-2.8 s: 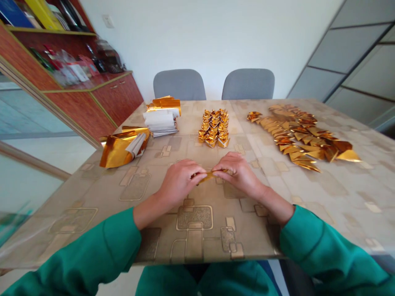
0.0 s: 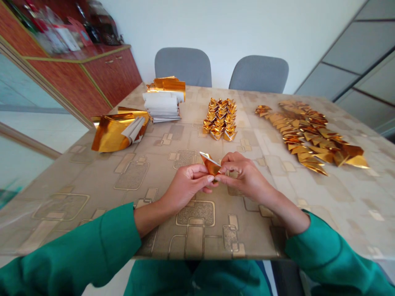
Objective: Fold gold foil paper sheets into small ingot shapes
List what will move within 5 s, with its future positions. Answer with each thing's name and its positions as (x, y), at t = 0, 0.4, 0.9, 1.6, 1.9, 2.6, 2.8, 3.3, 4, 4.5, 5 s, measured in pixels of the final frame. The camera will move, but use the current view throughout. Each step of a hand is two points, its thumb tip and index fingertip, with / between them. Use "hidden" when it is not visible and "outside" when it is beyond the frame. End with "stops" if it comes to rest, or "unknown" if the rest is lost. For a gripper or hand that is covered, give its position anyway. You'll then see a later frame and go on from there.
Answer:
folded gold foil paper: (212, 166) (208, 162) stops
left hand: (218, 177)/(215, 177) (215, 173)/(214, 172) (212, 169)/(215, 168) (215, 171)/(216, 175) (212, 166)/(212, 169) (210, 166)/(205, 165) (212, 168)/(206, 168) (213, 171)/(214, 166) (211, 170)/(211, 164) (210, 168)/(208, 162) (211, 168)/(208, 166)
right hand: (214, 178)/(220, 182) (215, 172)/(220, 173) (217, 168)/(221, 170) (212, 171)/(215, 175) (213, 172)/(218, 168) (211, 173)/(219, 170) (212, 172)/(221, 176) (214, 170)/(222, 177) (215, 168)/(223, 172) (216, 169)/(220, 171) (214, 172)/(219, 174)

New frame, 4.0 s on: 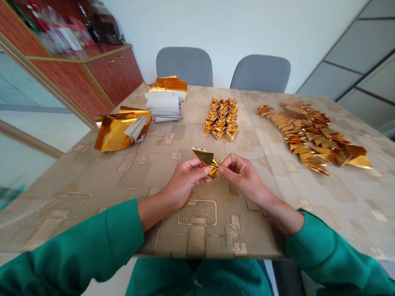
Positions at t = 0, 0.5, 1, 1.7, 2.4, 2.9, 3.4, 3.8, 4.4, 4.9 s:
folded gold foil paper: (207, 160) (206, 160) (207, 161) (204, 160) (205, 161) (204, 159) (214, 178) (215, 178) (214, 171) (216, 173)
left hand: (213, 169)/(213, 164) (212, 167)/(210, 162) (213, 168)/(210, 165) (210, 165)/(207, 161) (212, 167)/(207, 164) (211, 166)/(205, 163) (211, 173)/(214, 175) (215, 170)/(207, 168) stops
right hand: (218, 167)/(225, 172) (218, 169)/(222, 171) (216, 172)/(221, 174) (213, 173)/(217, 172) (216, 169)/(218, 177) (225, 159)/(215, 170) (221, 164)/(223, 164) (221, 163)/(221, 164) (216, 169)/(220, 176) (217, 166)/(222, 176)

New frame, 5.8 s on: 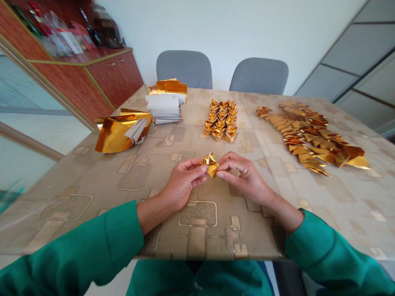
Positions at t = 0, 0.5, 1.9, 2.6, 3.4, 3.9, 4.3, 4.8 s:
left hand: (211, 167)/(205, 164) (214, 169)/(209, 166) (210, 167)/(204, 165) (213, 170)/(207, 166) (215, 170)/(211, 169) (215, 174)/(209, 170) (211, 172)/(208, 166) (209, 166)/(205, 163)
right hand: (218, 174)/(218, 176) (216, 169)/(220, 175) (214, 171)/(216, 167) (216, 174)/(222, 166) (216, 179)/(221, 181) (214, 179)/(221, 180) (216, 173)/(221, 170) (210, 175)/(213, 181)

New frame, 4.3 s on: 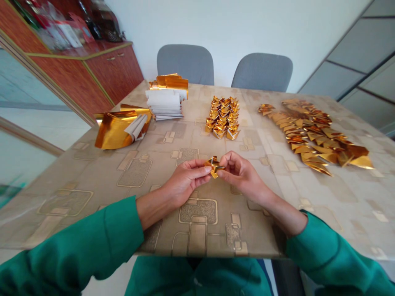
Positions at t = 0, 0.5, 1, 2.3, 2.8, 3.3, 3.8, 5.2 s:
right hand: (217, 171)/(223, 168) (211, 173)/(214, 179) (213, 172)/(220, 178) (216, 171)/(223, 169) (217, 172)/(218, 173) (221, 171)/(230, 171) (223, 171)/(232, 172) (220, 174)/(223, 170)

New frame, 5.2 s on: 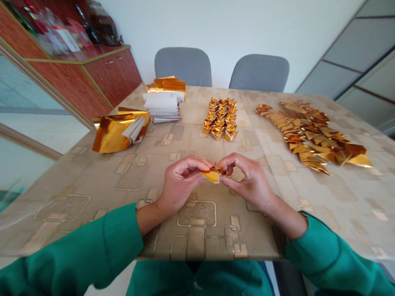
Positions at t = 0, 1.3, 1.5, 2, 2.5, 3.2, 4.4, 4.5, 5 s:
folded gold foil paper: (213, 174) (213, 168) (214, 170) (217, 174) (212, 165) stops
left hand: (212, 174)/(208, 172) (212, 168)/(208, 166) (213, 170)/(209, 169) (218, 177)/(211, 175) (211, 168)/(203, 168) stops
right hand: (218, 176)/(221, 172) (215, 171)/(222, 175) (215, 172)/(221, 176) (217, 167)/(221, 176) (214, 171)/(221, 176) (219, 164)/(221, 177) (216, 171)/(223, 179) stops

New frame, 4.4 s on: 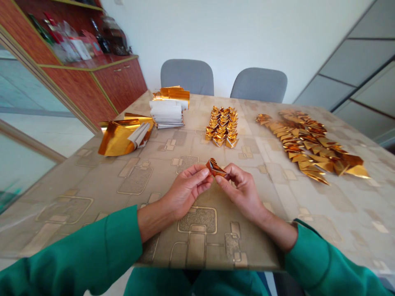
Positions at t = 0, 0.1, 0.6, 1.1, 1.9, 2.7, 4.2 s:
folded gold foil paper: (216, 169) (216, 169) (216, 172) (217, 172) (220, 184) (218, 183) (212, 185)
left hand: (211, 171)/(207, 171) (211, 171)/(206, 170) (212, 173)/(207, 171) (213, 174)/(208, 171) (215, 180)/(215, 184) (214, 179)/(211, 182) (218, 182)/(210, 177)

